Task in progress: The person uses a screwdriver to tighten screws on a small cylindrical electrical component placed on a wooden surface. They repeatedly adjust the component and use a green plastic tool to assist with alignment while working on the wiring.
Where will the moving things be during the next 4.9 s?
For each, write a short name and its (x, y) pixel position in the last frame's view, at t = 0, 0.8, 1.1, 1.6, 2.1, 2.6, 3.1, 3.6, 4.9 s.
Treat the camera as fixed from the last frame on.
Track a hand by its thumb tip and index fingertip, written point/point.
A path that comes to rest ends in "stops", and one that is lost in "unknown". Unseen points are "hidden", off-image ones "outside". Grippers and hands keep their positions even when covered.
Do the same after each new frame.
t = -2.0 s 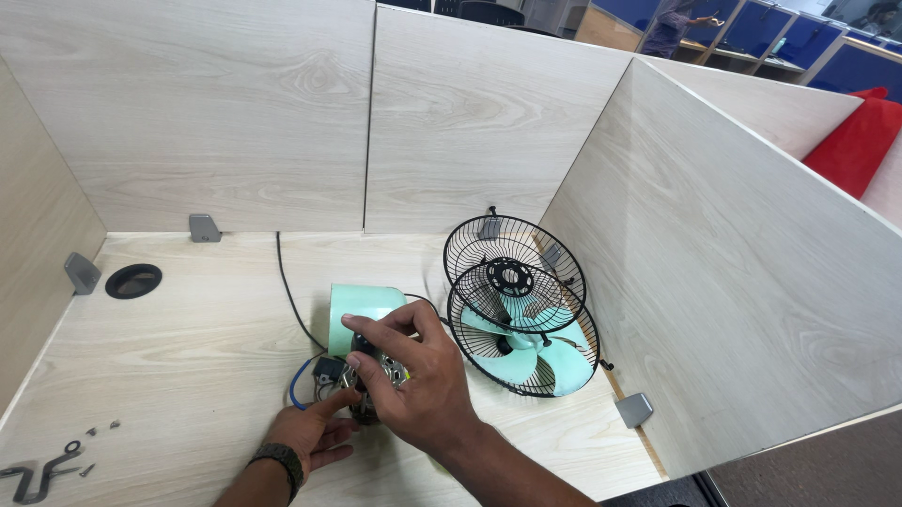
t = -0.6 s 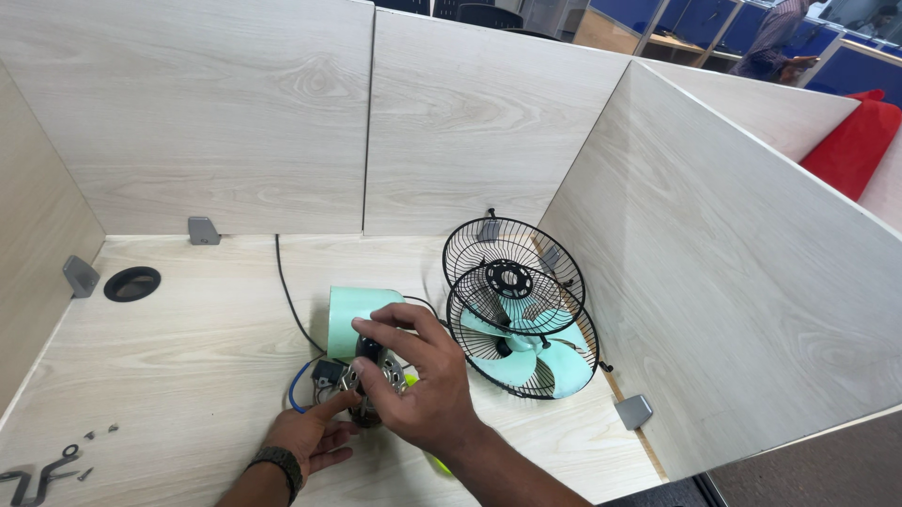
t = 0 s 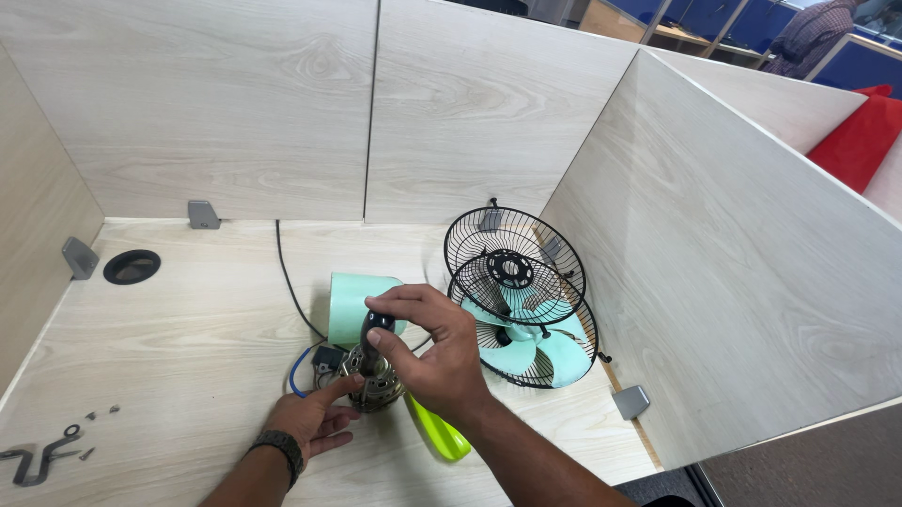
black-handled screwdriver: (375, 338) (373, 335) (368, 337) (360, 341) (364, 355) (379, 343) (379, 341) (371, 338) (370, 334)
right hand: (368, 339)/(366, 304) (360, 341)/(361, 315) (370, 340)/(359, 309) (354, 358)/(358, 325) (366, 359)/(355, 328) (374, 347)/(367, 316) (370, 349)/(378, 317) (367, 349)/(362, 310) (363, 347)/(358, 308)

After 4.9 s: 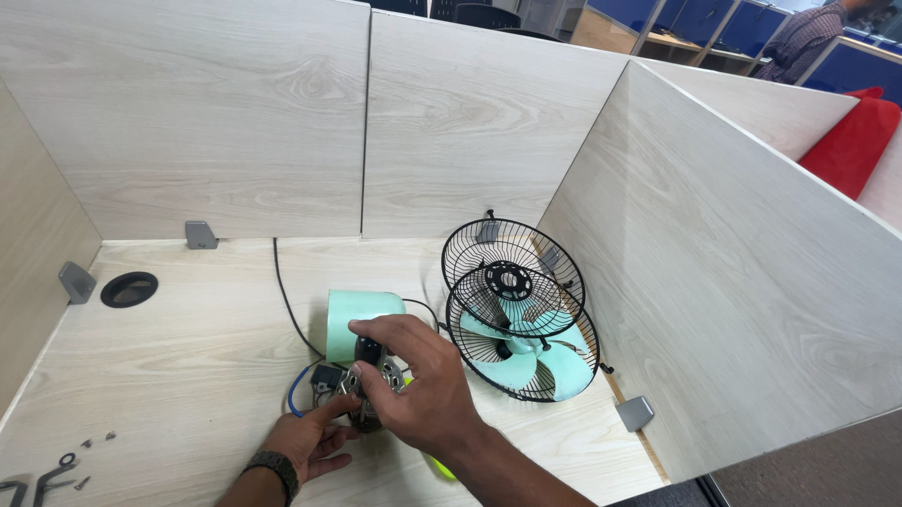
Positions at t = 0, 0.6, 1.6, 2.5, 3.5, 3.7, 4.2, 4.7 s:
black-handled screwdriver: (366, 356) (367, 360) (374, 369) (377, 366) (381, 358) (381, 356) (384, 360) (374, 373)
right hand: (359, 370)/(354, 330) (359, 375)/(354, 333) (362, 389)/(364, 345) (376, 383)/(359, 345) (368, 377)/(364, 327) (368, 373)/(367, 317) (375, 379)/(366, 321) (373, 396)/(352, 337)

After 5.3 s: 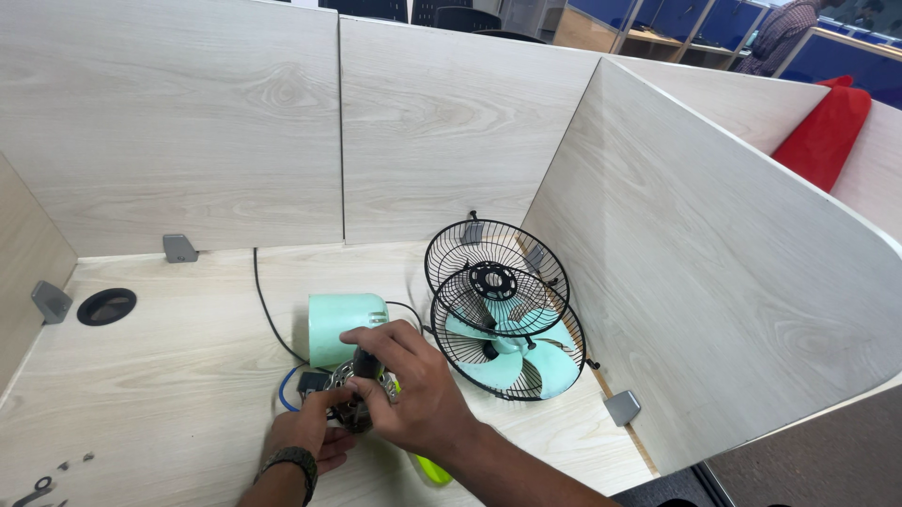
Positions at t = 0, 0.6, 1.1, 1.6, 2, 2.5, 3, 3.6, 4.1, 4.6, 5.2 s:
black-handled screwdriver: (365, 368) (347, 368) (346, 361) (356, 359) (357, 361) (360, 356) (358, 363) (365, 355) (363, 360) (379, 350) (377, 350)
right hand: (358, 388)/(347, 343) (346, 388)/(326, 337) (345, 379)/(323, 320) (349, 377)/(334, 333) (354, 384)/(331, 326) (352, 376)/(332, 326) (352, 381)/(319, 336) (350, 379)/(341, 323) (353, 380)/(331, 335) (363, 369)/(357, 314) (361, 364)/(357, 321)

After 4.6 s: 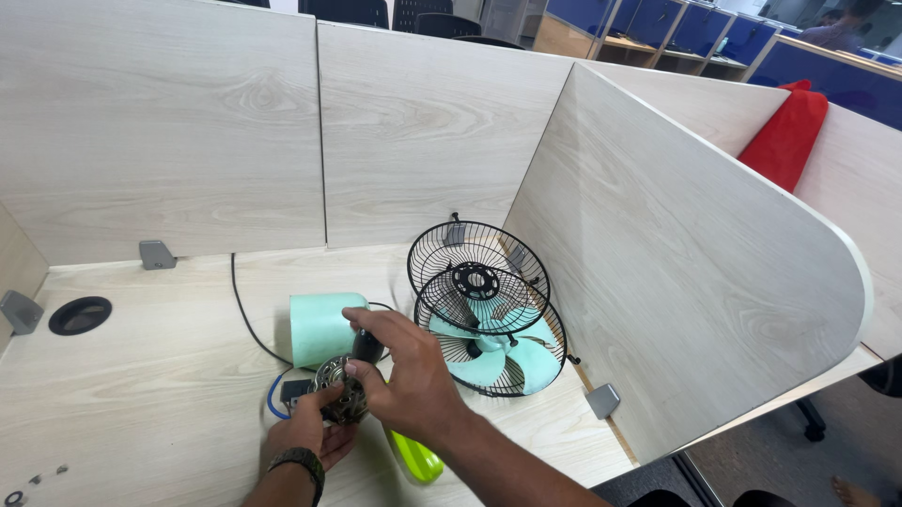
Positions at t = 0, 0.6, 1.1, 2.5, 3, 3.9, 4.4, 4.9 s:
black-handled screwdriver: (365, 349) (362, 349) (344, 357) (447, 390) (410, 426) (385, 444) (370, 447) (347, 396)
metal fan motor: (340, 390) (338, 393) (339, 396) (371, 381) (361, 384) (337, 400) (303, 405) (287, 417)
left hand: (338, 388)/(335, 408) (339, 388)/(338, 407) (334, 393)/(340, 407) (340, 411)/(314, 414) (356, 398)/(336, 415) (331, 403)/(292, 415) (287, 402)/(285, 405) (274, 407)/(277, 398)
right hand: (349, 368)/(343, 314) (347, 364)/(343, 321) (329, 380)/(311, 333) (472, 346)/(492, 328) (411, 393)/(431, 368) (382, 394)/(404, 361) (356, 410)/(373, 377) (346, 412)/(351, 378)

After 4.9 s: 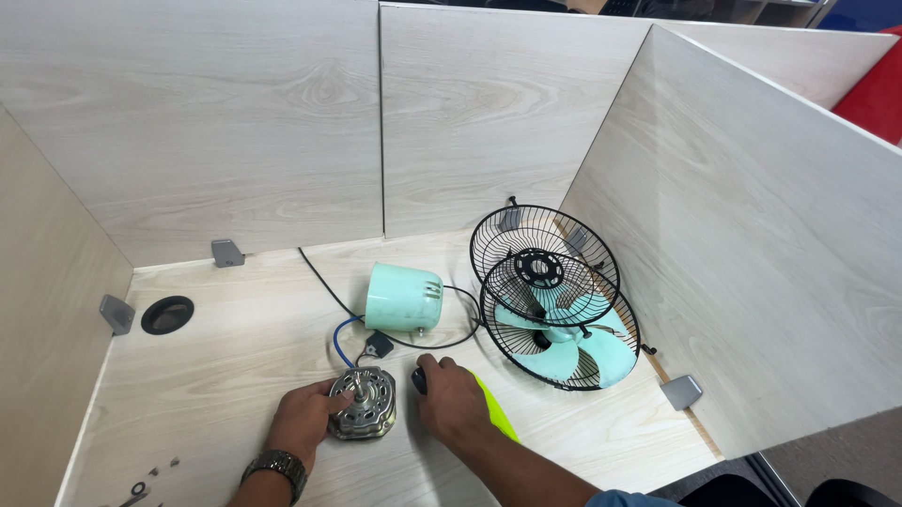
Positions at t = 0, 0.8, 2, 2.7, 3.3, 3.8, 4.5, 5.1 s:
black-handled screwdriver: (421, 383) (446, 419) stops
metal fan motor: (362, 403) (367, 400) (344, 367) (348, 369) (352, 367) (348, 379) (342, 384) (324, 367)
lime green scrub brush: (492, 411) (483, 405) (401, 370) (391, 363) (402, 363) (396, 318) (376, 358) (395, 333)
left hand: (351, 394)/(352, 385) (394, 436)/(345, 373) (301, 339)/(341, 337) (357, 352)/(360, 348) (356, 358)/(354, 351) (355, 374)/(336, 368) (336, 365)/(340, 361) (324, 358)/(310, 345)
right hand: (423, 399)/(424, 366) (476, 425)/(501, 383) (380, 405)/(426, 327) (396, 397)/(404, 321) (413, 403)/(410, 326) (408, 358)/(408, 286) (388, 397)/(378, 320) (408, 365)/(406, 309)

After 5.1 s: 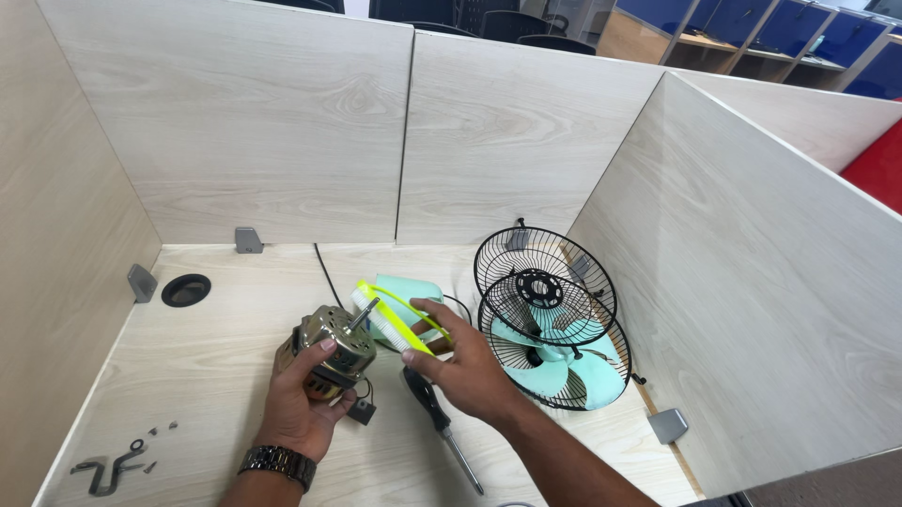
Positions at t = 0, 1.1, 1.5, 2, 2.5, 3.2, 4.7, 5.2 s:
metal fan motor: (327, 352) (316, 363) (332, 371) (315, 387) (320, 395) (323, 391) (302, 368) (305, 370)
lime green scrub brush: (395, 321) (391, 448) (336, 474) (369, 464) (466, 394) (456, 394) (461, 402) (461, 402)
left hand: (328, 342)/(317, 330) (315, 350)/(315, 346) (336, 366)/(323, 371) (324, 394)/(308, 367) (335, 417)/(309, 377) (334, 423)/(298, 356) (305, 329)/(302, 356) (307, 332)/(309, 355)
right hand: (404, 357)/(409, 306) (423, 482)/(412, 433) (362, 490)/(340, 464) (402, 489)/(387, 436) (468, 432)/(481, 398) (458, 426)/(475, 387) (377, 443)/(373, 420) (378, 434)/(375, 418)

